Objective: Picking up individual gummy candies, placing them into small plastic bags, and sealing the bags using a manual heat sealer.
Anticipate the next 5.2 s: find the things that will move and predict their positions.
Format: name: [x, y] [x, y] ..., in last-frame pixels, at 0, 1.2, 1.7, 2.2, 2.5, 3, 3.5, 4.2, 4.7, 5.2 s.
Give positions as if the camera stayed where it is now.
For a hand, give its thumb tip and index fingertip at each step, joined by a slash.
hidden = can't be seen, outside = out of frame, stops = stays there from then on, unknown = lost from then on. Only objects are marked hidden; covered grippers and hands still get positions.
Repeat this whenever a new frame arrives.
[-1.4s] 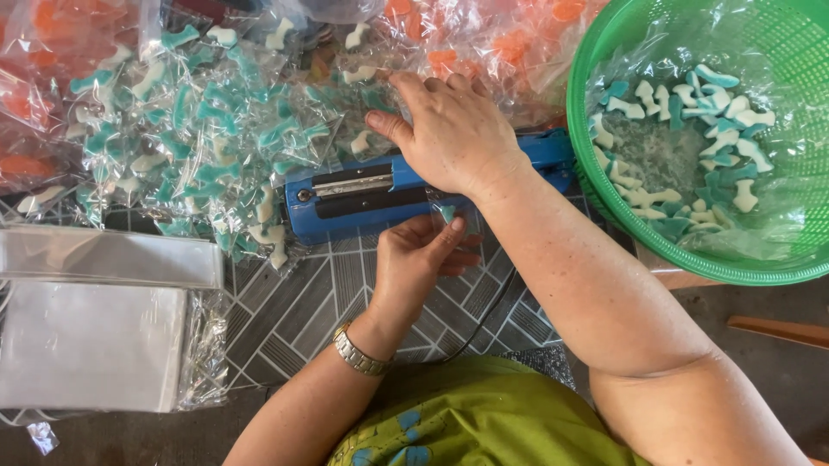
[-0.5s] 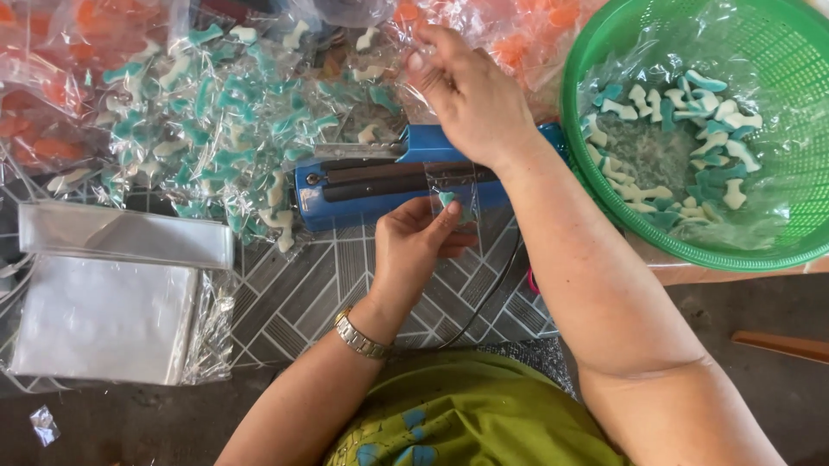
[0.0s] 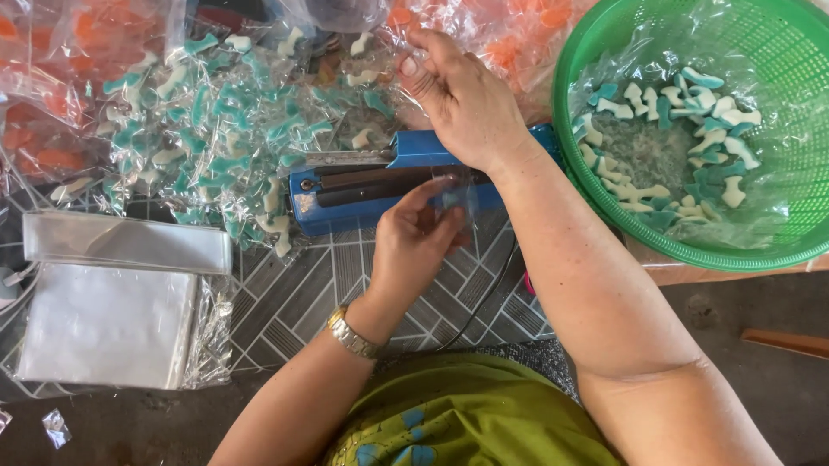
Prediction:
narrow clear plastic bag with gummy: [455, 211] [449, 268] [446, 267] [449, 264] [447, 271] [444, 276] [441, 273] [440, 273] [461, 269] [462, 275]
teal and white gummy candy: hidden hidden hidden [568, 144] [483, 199] [460, 225] [448, 222] [444, 245] [457, 276] [461, 286]
left hand: [458, 210]/[457, 181] [430, 245]/[431, 232] [445, 241]/[445, 235] [452, 246]/[461, 254] [458, 254]/[469, 245] [457, 257]/[469, 251] [448, 252]/[451, 252] [454, 257]/[452, 244] [458, 308]/[459, 273] [453, 304]/[460, 277]
right hand: [408, 66]/[410, 35] [501, 268]/[506, 246] [650, 120]/[620, 109] [568, 156]/[571, 112] [483, 204]/[476, 183] [462, 221]/[450, 223] [453, 243]/[448, 220] [450, 265]/[436, 234] [467, 251]/[472, 252] [464, 266]/[476, 265]

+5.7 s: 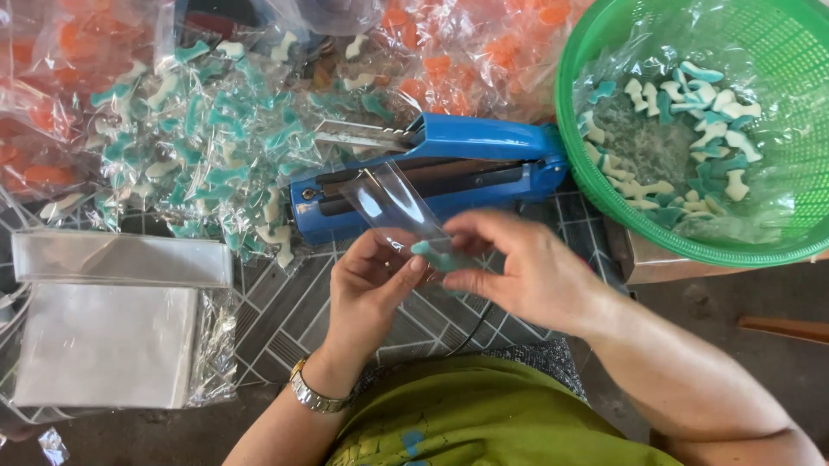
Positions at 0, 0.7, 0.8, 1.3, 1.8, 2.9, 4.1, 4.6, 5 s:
narrow clear plastic bag with gummy: [407, 223] [399, 269] [404, 273] [424, 266] [408, 245] [421, 219] [437, 217] stops
teal and white gummy candy: [437, 255] [439, 262] [440, 264] [431, 265] [427, 259] [419, 208] [433, 195] stops
left hand: [422, 263]/[416, 250] [425, 266]/[418, 269] [426, 270]/[414, 270] [417, 271]/[396, 217] [406, 263]/[357, 208] [431, 245]/[427, 240] [447, 240]/[438, 238] [448, 236]/[444, 215] [448, 236]/[444, 214]
right hand: [448, 290]/[444, 235] [435, 273]/[433, 260] [437, 275]/[433, 264] [430, 288]/[427, 273] [430, 264]/[425, 267] [406, 243]/[408, 182] [363, 114]/[381, 77] [365, 117]/[381, 84] [368, 123]/[379, 93]

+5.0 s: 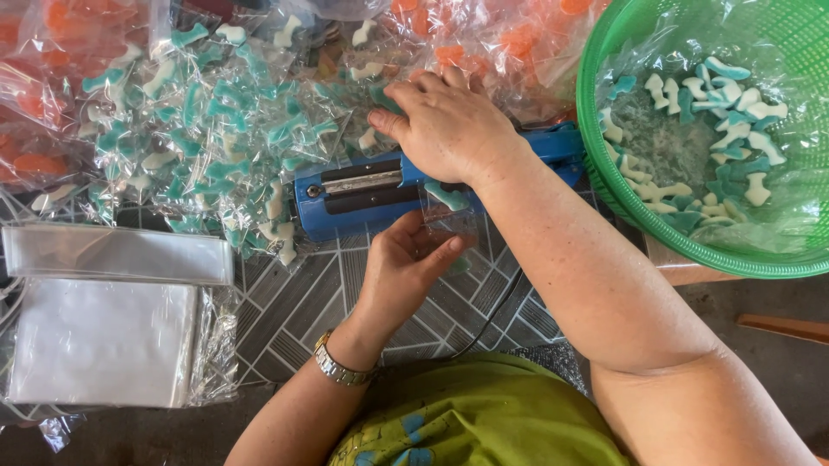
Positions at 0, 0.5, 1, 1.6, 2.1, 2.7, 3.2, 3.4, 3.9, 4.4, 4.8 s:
left hand: [460, 241]/[455, 216] [458, 240]/[455, 214] [460, 234]/[455, 212] [460, 236]/[448, 204] [460, 236]/[449, 206] [453, 236]/[444, 200] [452, 240]/[444, 214] stops
right hand: [378, 119]/[389, 87] [380, 117]/[393, 91] [378, 94]/[396, 74] [467, 191]/[425, 163] [465, 200]/[417, 176] [498, 199]/[485, 182] [427, 63]/[433, 60] [416, 82]/[429, 58] [411, 99]/[420, 78] [412, 98]/[418, 74] [413, 99]/[423, 89]

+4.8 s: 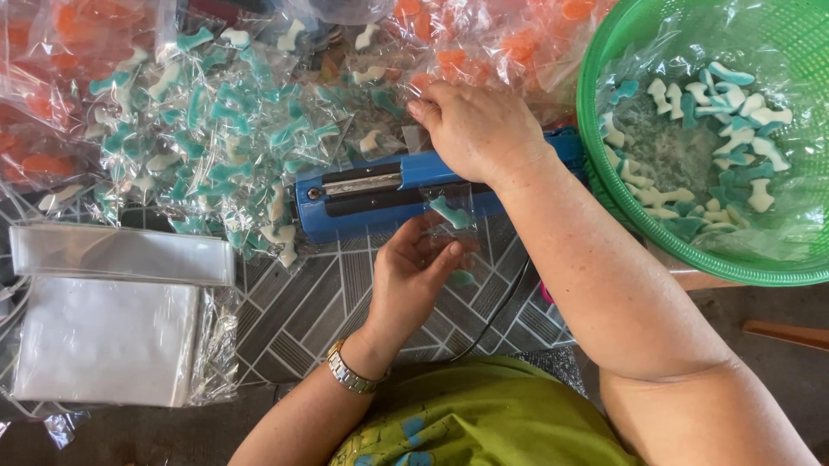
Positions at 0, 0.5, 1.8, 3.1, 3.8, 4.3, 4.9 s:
narrow clear plastic bag with gummy: [452, 229] [453, 230] [449, 226] [464, 270] [458, 273] [457, 280] [449, 267]
teal and white gummy candy: [451, 212] [450, 213] [450, 214] [461, 266] [456, 269] [456, 283] [453, 272]
teal and white gummy candy: hidden hidden hidden hidden [531, 199] [478, 235] [466, 220]
left hand: [460, 244]/[448, 219] [461, 245]/[449, 218] [460, 253]/[445, 217] [458, 240]/[457, 232] [465, 248]/[455, 219] [475, 264]/[465, 234] [450, 244]/[447, 221]
right hand: [415, 102]/[426, 91] [417, 101]/[426, 88] [485, 200]/[447, 169] [669, 135]/[659, 122] [562, 206]/[538, 189] [499, 219]/[482, 224] [469, 243]/[460, 209]

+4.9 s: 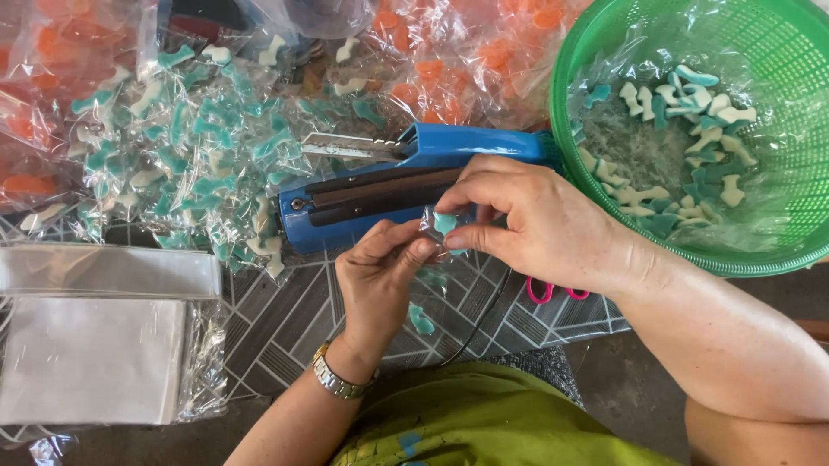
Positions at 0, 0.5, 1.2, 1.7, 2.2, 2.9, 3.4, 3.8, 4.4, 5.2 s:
narrow clear plastic bag with gummy: [430, 269] [433, 279] [435, 269] [426, 269] [424, 273] [427, 266] [427, 254] [422, 256] [428, 253] [433, 256]
teal and white gummy candy: [434, 274] [439, 287] [447, 294] [427, 279] [424, 276] [436, 279] [437, 277] [438, 276] [439, 274] [436, 265]
teal and white gummy candy: [444, 223] [436, 246] [429, 254] [427, 254] [422, 247] [419, 234] [407, 217] [404, 217] [416, 213] [422, 215]
left hand: [431, 247]/[427, 225] [442, 270]/[430, 228] [445, 279]/[441, 245] [413, 247]/[423, 241] [406, 247]/[406, 244] [440, 251]/[435, 251] [429, 248]/[425, 246] [415, 230]/[420, 239] [418, 224]/[424, 231] [449, 262]/[442, 244]
right hand: [448, 244]/[438, 212] [443, 250]/[436, 237] [453, 252]/[448, 225] [439, 235]/[434, 233] [432, 234]/[434, 237] [440, 204]/[447, 194] [395, 292]/[394, 186] [399, 296]/[390, 190] [370, 118]/[374, 70] [360, 143]/[378, 131]

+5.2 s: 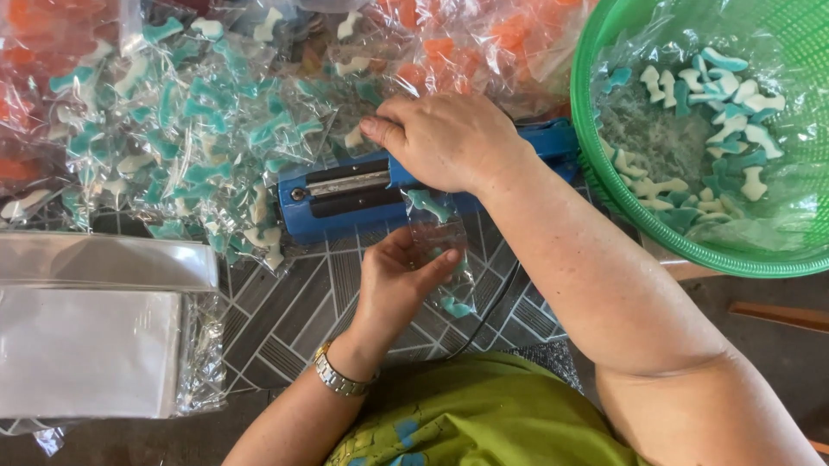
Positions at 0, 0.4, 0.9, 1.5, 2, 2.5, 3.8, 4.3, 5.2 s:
narrow clear plastic bag with gummy: [440, 249] [439, 247] [440, 247] [441, 247] [440, 248] [439, 246] [437, 243] [457, 315] [409, 303]
teal and white gummy candy: [444, 258] [443, 257] [452, 257] [441, 254] [440, 253] [450, 262] [451, 269] [441, 359] [395, 310]
teal and white gummy candy: [430, 205] [429, 203] [430, 203] [431, 203] [430, 205] [428, 203] [430, 203] [479, 280] [445, 288]
left hand: [458, 255]/[451, 235] [452, 253]/[447, 236] [448, 244]/[453, 229] [455, 252]/[454, 232] [457, 252]/[453, 233] [447, 249]/[440, 219] [452, 247]/[442, 214] [456, 325]/[474, 272] [360, 339]/[390, 324]
right hand: [366, 127]/[384, 113] [367, 120]/[388, 125] [368, 123]/[389, 129] [371, 122]/[394, 126] [374, 119]/[395, 121] [427, 70]/[419, 41] [479, 201]/[437, 161] [554, 246]/[541, 223] [469, 313]/[458, 263]

